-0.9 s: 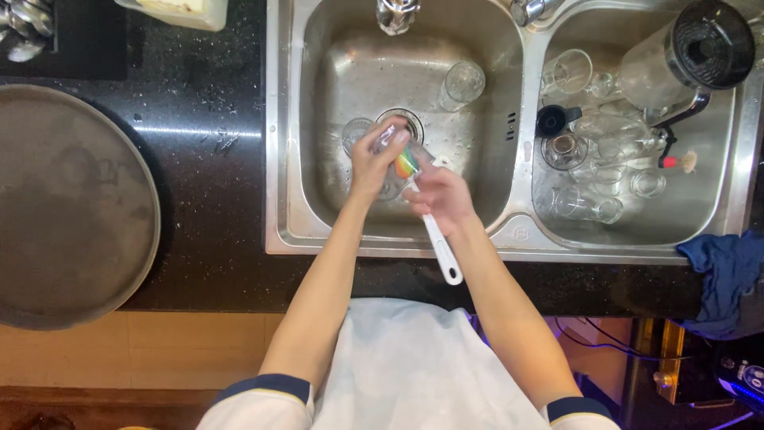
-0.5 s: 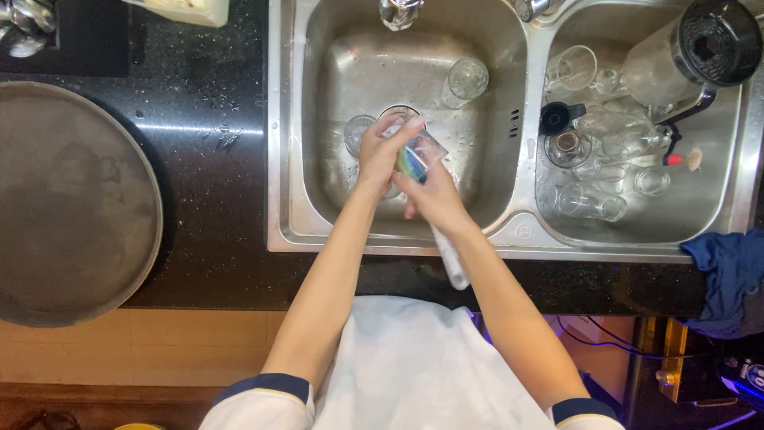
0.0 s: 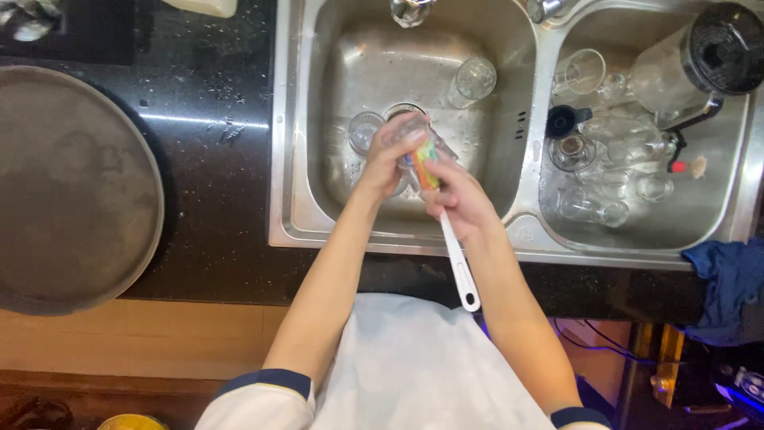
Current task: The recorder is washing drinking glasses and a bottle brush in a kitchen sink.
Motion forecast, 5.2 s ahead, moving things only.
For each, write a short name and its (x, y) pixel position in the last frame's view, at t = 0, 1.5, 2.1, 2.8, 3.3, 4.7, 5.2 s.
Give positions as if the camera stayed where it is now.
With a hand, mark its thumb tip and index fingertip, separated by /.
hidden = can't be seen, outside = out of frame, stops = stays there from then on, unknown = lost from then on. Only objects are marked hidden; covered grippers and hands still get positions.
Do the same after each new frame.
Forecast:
clear drinking glass: (420, 146) (434, 150) (427, 145) (415, 146) (413, 130) (426, 167) (416, 145)
rainbow sponge brush with white handle: (446, 225) (480, 197) (466, 204) (459, 147) (433, 190) (453, 185) (449, 183)
left hand: (420, 133)/(422, 115) (425, 116)/(432, 142) (426, 121)/(425, 123) (411, 139)/(430, 156) (387, 116)/(425, 129) (441, 171)/(443, 170) (424, 139)/(434, 133)
right hand: (424, 162)/(417, 152) (413, 172)/(419, 169) (426, 150)/(428, 162) (440, 107)/(434, 112) (446, 112)/(448, 110) (461, 107)/(458, 115) (461, 111)/(450, 113)

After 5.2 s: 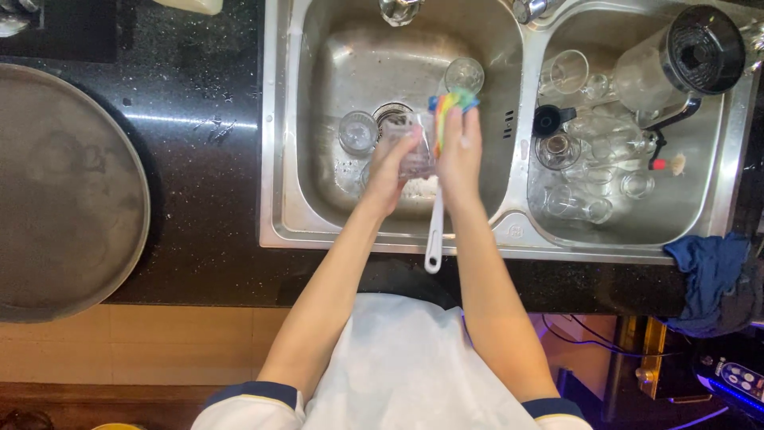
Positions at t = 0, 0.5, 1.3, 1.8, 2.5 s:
clear drinking glass: (409, 145) (411, 137) (395, 117) (396, 120) (420, 163)
rainbow sponge brush with white handle: (442, 182) (450, 197) (423, 226) (424, 216) (448, 165)
left hand: (417, 138)/(426, 132) (402, 129)/(415, 119) (421, 121)/(389, 93) (424, 133)/(386, 98) (404, 121)/(417, 127)
right hand: (453, 111)/(442, 113) (440, 142)/(432, 150) (418, 168)/(405, 172) (424, 167)/(408, 149) (441, 147)/(446, 131)

